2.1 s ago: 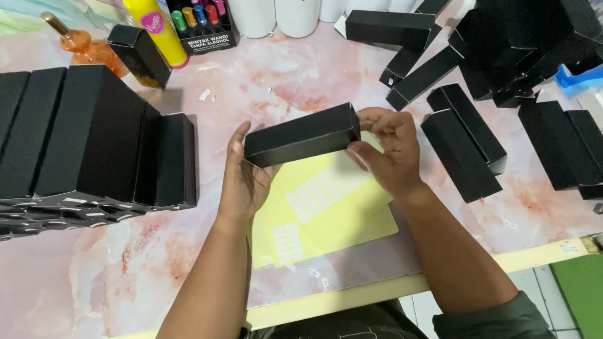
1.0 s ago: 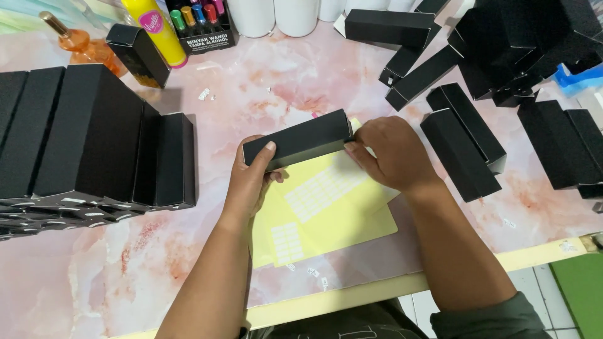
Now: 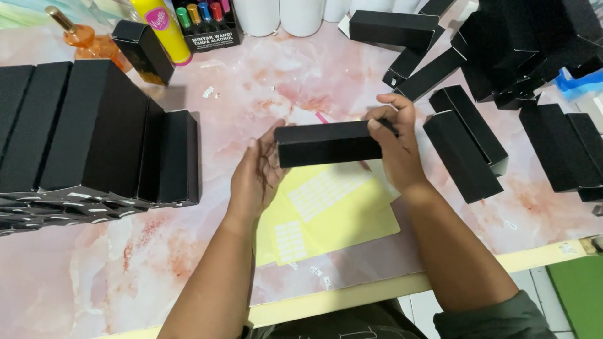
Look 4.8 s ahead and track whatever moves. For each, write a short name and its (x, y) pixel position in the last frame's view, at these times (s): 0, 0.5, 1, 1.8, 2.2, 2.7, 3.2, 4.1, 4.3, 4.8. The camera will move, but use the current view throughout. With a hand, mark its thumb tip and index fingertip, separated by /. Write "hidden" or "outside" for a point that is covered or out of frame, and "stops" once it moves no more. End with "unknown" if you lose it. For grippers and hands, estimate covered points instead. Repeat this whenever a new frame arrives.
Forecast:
long black cardboard box: (332, 143) (352, 152) (354, 152) (324, 154) (329, 159) (321, 158) (303, 169) (349, 147) (339, 146) (343, 156)
left hand: (253, 142)/(280, 124) (300, 172)/(298, 163) (299, 164)/(298, 156) (299, 160)/(297, 153) (327, 189)/(280, 125) (299, 161)/(295, 142) (332, 184)/(302, 127) (325, 181)/(314, 137) (325, 182)/(317, 141) (327, 180)/(323, 148)
right hand: (369, 123)/(377, 96) (385, 121)/(389, 97) (382, 127)/(386, 100) (346, 147)/(347, 142) (373, 124)/(360, 127) (359, 154)/(354, 107) (344, 140)/(339, 137) (372, 152)/(395, 111) (338, 170)/(395, 111) (374, 155)/(369, 131)

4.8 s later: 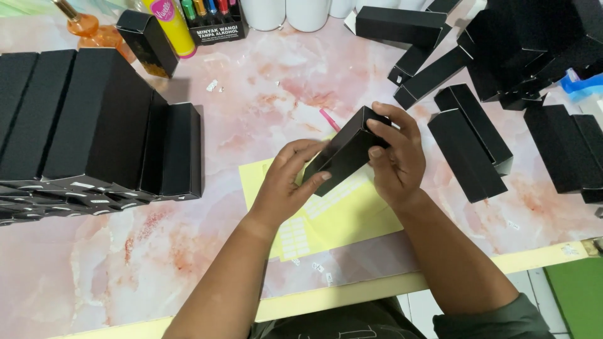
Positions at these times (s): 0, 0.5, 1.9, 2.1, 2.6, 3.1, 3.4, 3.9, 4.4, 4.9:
long black cardboard box: (346, 151) (334, 146) (323, 136) (319, 142) (284, 120) (303, 129) stops
pink pen: (337, 129) (337, 129) hidden hidden (344, 131) (370, 89) (379, 122) (370, 121) stops
left hand: (329, 174)/(326, 142) (331, 182)/(315, 144) (308, 157)/(302, 148) (322, 171)/(298, 119) (296, 149)/(273, 121) (308, 162)/(293, 131) stops
right hand: (377, 150)/(373, 125) (354, 154)/(365, 122) (325, 167)/(328, 126) (326, 169)/(315, 134) (357, 159)/(373, 155) (361, 127)/(366, 127) (338, 126)/(353, 137) (333, 134)/(349, 144) (332, 135)/(349, 145) (338, 135)/(351, 144)

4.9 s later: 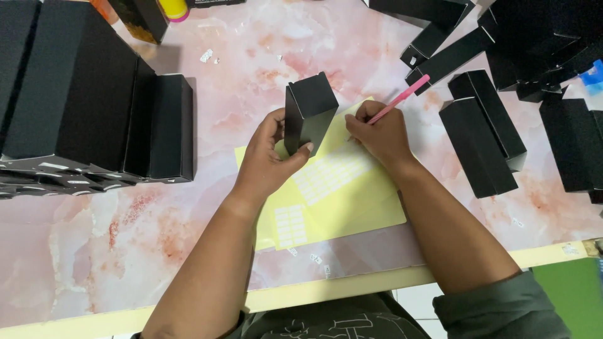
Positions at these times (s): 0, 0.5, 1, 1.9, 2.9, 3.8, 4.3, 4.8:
long black cardboard box: (310, 113) (309, 114) (309, 113) (310, 114) (309, 115) (304, 109) stops
right hand: (344, 120)/(357, 130) (344, 116)/(359, 129) (341, 117)/(357, 130) (347, 116)/(360, 129) (346, 118)/(360, 129) (376, 127)/(389, 110) (386, 130)/(394, 115) (366, 142)/(350, 122)

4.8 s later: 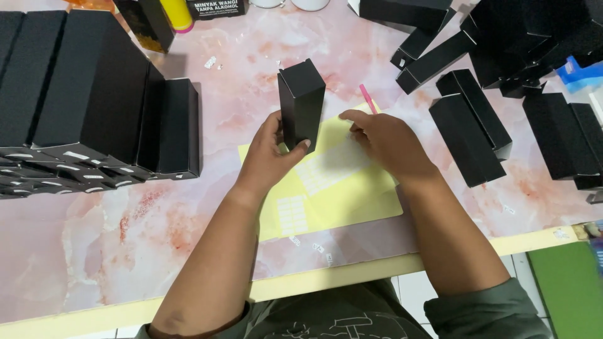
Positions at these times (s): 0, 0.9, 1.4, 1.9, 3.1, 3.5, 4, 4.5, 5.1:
left hand: (308, 148)/(297, 117) (309, 150)/(297, 119) (307, 148)/(297, 119) (309, 155)/(300, 122) (324, 159)/(275, 100) (310, 169)/(274, 145) (351, 202)/(361, 174) (346, 207)/(350, 184) (341, 202)/(347, 178)
right hand: (362, 138)/(347, 119) (353, 138)/(348, 123) (353, 135)/(350, 126) (353, 134)/(351, 129) (349, 139)/(357, 140) (353, 134)/(361, 133) (358, 140)/(353, 134) (349, 136)/(359, 142) (352, 136)/(348, 131)

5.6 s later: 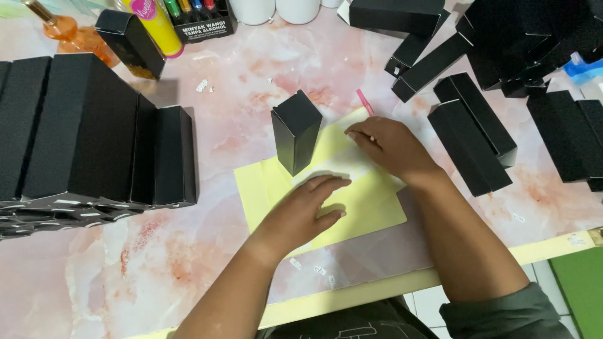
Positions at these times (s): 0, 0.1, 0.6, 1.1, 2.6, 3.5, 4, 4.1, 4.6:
long black cardboard box: (296, 131) (296, 131) (296, 131) (296, 131) (269, 130) (271, 131) (339, 169) (338, 164) (345, 165)
small white sticker label: hidden (348, 135) (334, 171) (332, 180) (312, 175) (318, 180) (320, 220) (321, 230) (308, 197)
left hand: (341, 214)/(348, 181) (346, 208)/(346, 179) (326, 189)/(316, 167) (328, 193)/(314, 170) (281, 147)/(266, 134) (284, 156)/(269, 132) (328, 186)/(331, 157) (325, 179)/(331, 158) (330, 180)/(337, 153)
right hand: (354, 135)/(347, 131) (355, 139)/(349, 129) (335, 195)/(334, 187) (341, 182)/(337, 179) (320, 174)/(321, 173) (342, 164)/(350, 153) (365, 116)/(360, 99) (376, 108)/(365, 95) (388, 111)/(386, 109)

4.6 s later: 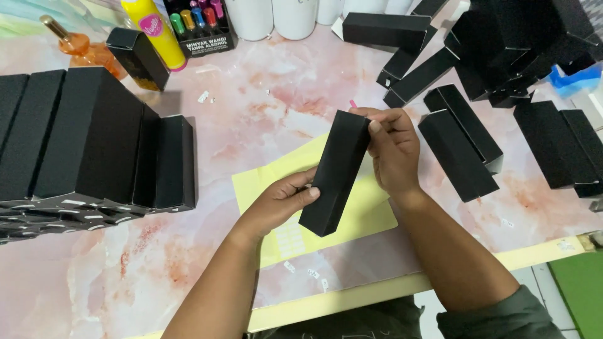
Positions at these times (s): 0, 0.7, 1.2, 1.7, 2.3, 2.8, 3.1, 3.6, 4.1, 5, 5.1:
long black cardboard box: (335, 172) (337, 139) (296, 121) (180, 142) (172, 160) (161, 159) (165, 157) (164, 152) stops
small white sticker label: (299, 202) (283, 161) (234, 150) (155, 197) (167, 212) (158, 211) (163, 207) (163, 202) (163, 202) hidden hidden
left hand: (321, 187)/(329, 162) (302, 177)/(270, 133) (253, 164)/(246, 148) (180, 214)/(175, 202) (195, 218)/(182, 209) (196, 213)/(175, 207) (202, 212)/(176, 205) (282, 215)/(273, 187) (304, 159)/(305, 148) (456, 125)/(424, 102) (462, 123)/(427, 102)
right hand: (376, 122)/(375, 120) (379, 112)/(386, 105) (340, 104)/(347, 87) (192, 99)/(192, 85) (179, 129)/(176, 99) (184, 127)/(178, 104) (196, 138)/(180, 103) (194, 72)/(201, 50) (314, 165)/(306, 142) (453, 190)/(475, 165) (456, 197)/(477, 169)

